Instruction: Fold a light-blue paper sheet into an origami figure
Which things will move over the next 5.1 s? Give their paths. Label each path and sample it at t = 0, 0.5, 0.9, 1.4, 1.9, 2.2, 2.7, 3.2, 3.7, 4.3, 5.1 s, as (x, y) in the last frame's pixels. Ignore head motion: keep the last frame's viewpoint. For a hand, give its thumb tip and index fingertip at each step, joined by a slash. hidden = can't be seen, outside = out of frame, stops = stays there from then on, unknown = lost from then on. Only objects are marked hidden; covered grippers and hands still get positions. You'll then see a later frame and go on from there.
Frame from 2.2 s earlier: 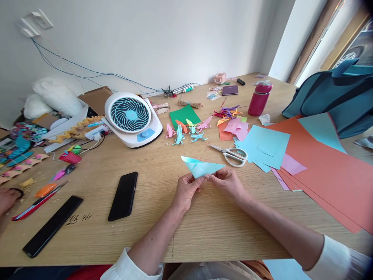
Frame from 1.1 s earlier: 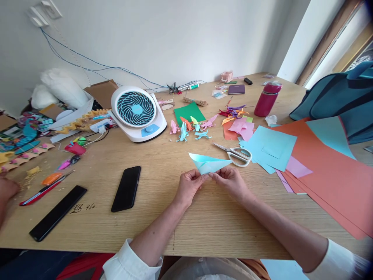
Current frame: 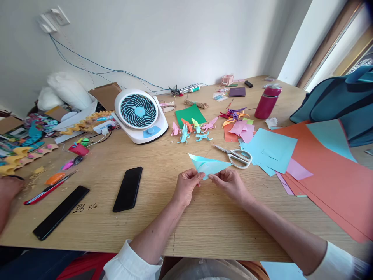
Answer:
folded light-blue origami paper: (208, 166) (208, 169) (211, 174) (212, 176) (211, 171) stops
left hand: (206, 173)/(200, 181) (207, 176)/(198, 182) (210, 182)/(200, 185) (210, 182)/(203, 186) (210, 178)/(207, 178) (209, 177)/(204, 179) (208, 175)/(205, 178) (209, 176)/(207, 177) stops
right hand: (207, 177)/(215, 183) (218, 169)/(220, 172) (218, 178)/(219, 180) (220, 181)/(220, 185) (217, 177)/(216, 180) (217, 177)/(216, 181) (216, 176)/(215, 179) (216, 175)/(213, 176) stops

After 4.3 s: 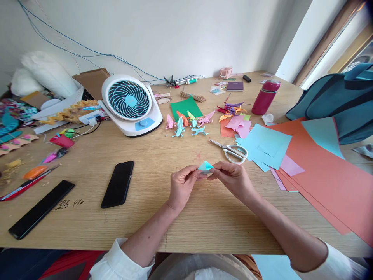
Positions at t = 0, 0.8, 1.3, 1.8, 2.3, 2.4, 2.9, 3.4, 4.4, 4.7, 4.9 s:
folded light-blue origami paper: (206, 167) (205, 168) (204, 168) (205, 169) (205, 169) (204, 169) (204, 169) (204, 171) (206, 189) stops
left hand: (202, 171)/(202, 169) (203, 171)/(202, 171) (202, 170)/(202, 171) (203, 170)/(203, 172) (204, 171)/(203, 172) (204, 170)/(203, 172) (203, 170)/(202, 172) (204, 170)/(202, 171) (203, 177)/(198, 175) (202, 179)/(199, 180) (199, 189)/(204, 188)
right hand: (210, 170)/(207, 172) (208, 172)/(206, 174) (208, 171)/(207, 174) (208, 172)/(207, 175) (208, 172)/(207, 175) (207, 173)/(206, 175) (206, 173)/(206, 176) (206, 173)/(205, 177) (208, 184)/(205, 174) (216, 190)/(210, 190) (218, 196)/(211, 196)

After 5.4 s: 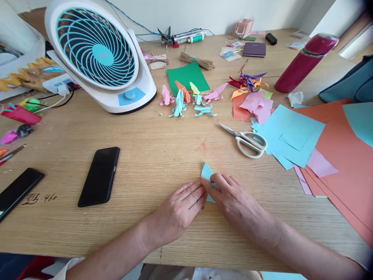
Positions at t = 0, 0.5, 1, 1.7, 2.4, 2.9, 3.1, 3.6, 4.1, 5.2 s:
folded light-blue origami paper: (209, 179) (208, 179) (208, 179) (208, 180) (208, 186) (213, 188) (208, 185) (216, 189) (213, 191) (225, 221)
left hand: (199, 207)/(209, 197) (200, 208)/(209, 196) (200, 207)/(209, 194) (199, 208)/(209, 195) (200, 207)/(209, 195) (200, 206)/(210, 196) (202, 207)/(210, 196) (203, 206)/(210, 197) (204, 191)/(197, 188) (217, 209)/(214, 205)
right hand: (220, 195)/(204, 188) (216, 190)/(201, 174) (215, 187)/(202, 172) (219, 189)/(203, 174) (217, 182)/(204, 164) (215, 174)/(209, 162) (213, 185)/(205, 178) (213, 169)/(208, 158) (218, 184)/(210, 172) (224, 201)/(224, 194)

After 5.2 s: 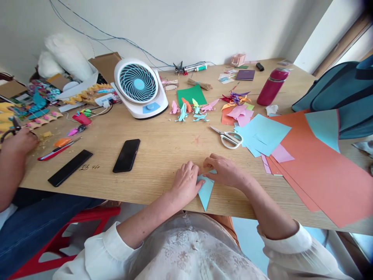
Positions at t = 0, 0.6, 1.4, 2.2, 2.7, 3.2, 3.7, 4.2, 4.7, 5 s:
folded light-blue origami paper: (206, 188) (202, 197) (198, 186) (194, 183) (194, 184) (195, 182) (196, 185) (193, 176) (193, 160) (195, 154)
left hand: (202, 181)/(199, 178) (202, 179)/(200, 181) (199, 172)/(198, 175) (196, 169)/(194, 176) (196, 169)/(194, 176) (196, 169)/(194, 175) (196, 171)/(193, 177) (191, 162)/(187, 169) (192, 148)/(190, 155) (189, 145)/(189, 153)
right hand: (206, 174)/(206, 170) (206, 189)/(207, 182) (199, 174)/(204, 178) (197, 173)/(202, 179) (197, 173)/(204, 178) (197, 171)/(204, 177) (198, 174)/(205, 179) (200, 167)/(209, 174) (202, 160)/(211, 172) (205, 159)/(213, 169)

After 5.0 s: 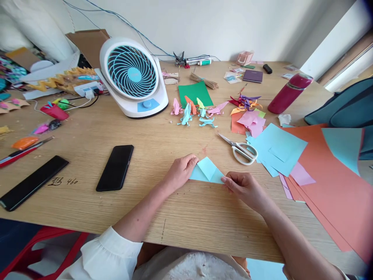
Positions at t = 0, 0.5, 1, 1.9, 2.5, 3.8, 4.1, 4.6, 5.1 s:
folded light-blue origami paper: (206, 171) (209, 166) (221, 177) (219, 179) (218, 179) (220, 176) (221, 175) (217, 180) (212, 183)
left hand: (199, 159)/(197, 168) (197, 162)/(193, 169) (208, 181)/(206, 171) (198, 170)/(198, 173) (196, 169)/(200, 172) (197, 166)/(196, 170) (194, 161)/(199, 165) (199, 166)/(195, 172) (196, 167)/(192, 172)
right hand: (220, 179)/(228, 191) (223, 175)/(231, 187) (223, 176)/(223, 181) (220, 177)/(224, 186) (220, 177)/(224, 186) (224, 179)/(226, 185) (224, 178)/(228, 185) (220, 179)/(225, 185) (221, 175)/(218, 169)

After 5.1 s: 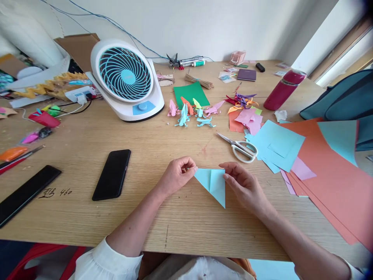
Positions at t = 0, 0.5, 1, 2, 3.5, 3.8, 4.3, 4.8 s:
folded light-blue origami paper: (214, 184) (209, 194) (210, 206) (208, 198) (225, 206) stops
left hand: (196, 168)/(193, 174) (196, 175)/(194, 180) (196, 181)/(197, 185) (209, 187)/(213, 188) (222, 199)/(217, 198) (222, 200)/(217, 197) (222, 205)/(217, 199) (217, 201)/(215, 197)
right hand: (224, 175)/(219, 169) (218, 186)/(211, 181) (211, 201)/(212, 197) (217, 196)/(218, 197) (244, 193)/(242, 198) (240, 201)/(233, 199) (230, 204)/(232, 201) (225, 199)/(233, 201)

